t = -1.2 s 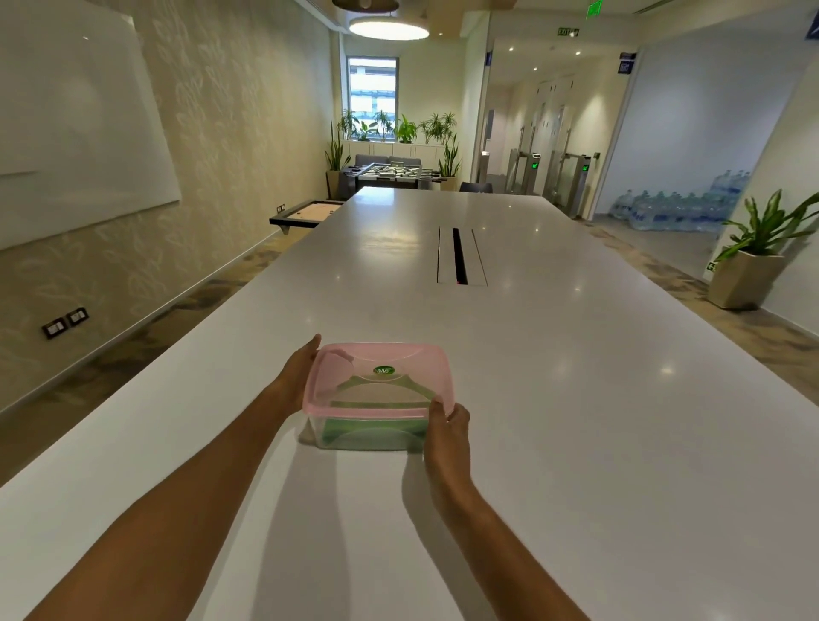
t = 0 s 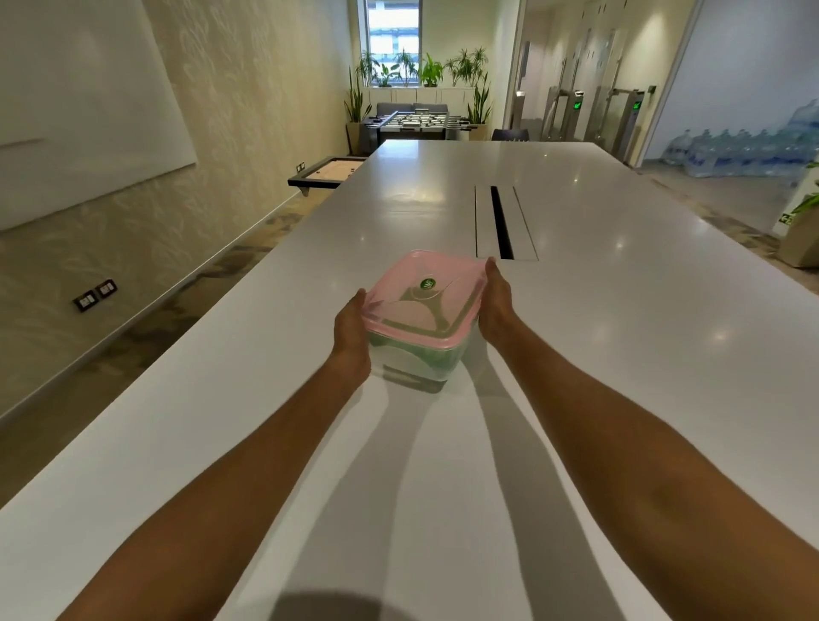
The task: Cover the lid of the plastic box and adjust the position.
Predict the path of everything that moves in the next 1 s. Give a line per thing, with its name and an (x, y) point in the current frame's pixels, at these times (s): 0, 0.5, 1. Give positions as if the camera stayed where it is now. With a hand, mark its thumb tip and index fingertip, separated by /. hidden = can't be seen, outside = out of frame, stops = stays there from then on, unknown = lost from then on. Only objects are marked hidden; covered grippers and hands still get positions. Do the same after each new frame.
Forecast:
clear plastic box with pink lid: (425, 315) (428, 323) (428, 332)
left hand: (366, 296)/(384, 301) (374, 315)/(387, 312) (370, 321)/(386, 321)
right hand: (489, 260)/(468, 275) (480, 264)/(458, 283) (485, 272)/(458, 291)

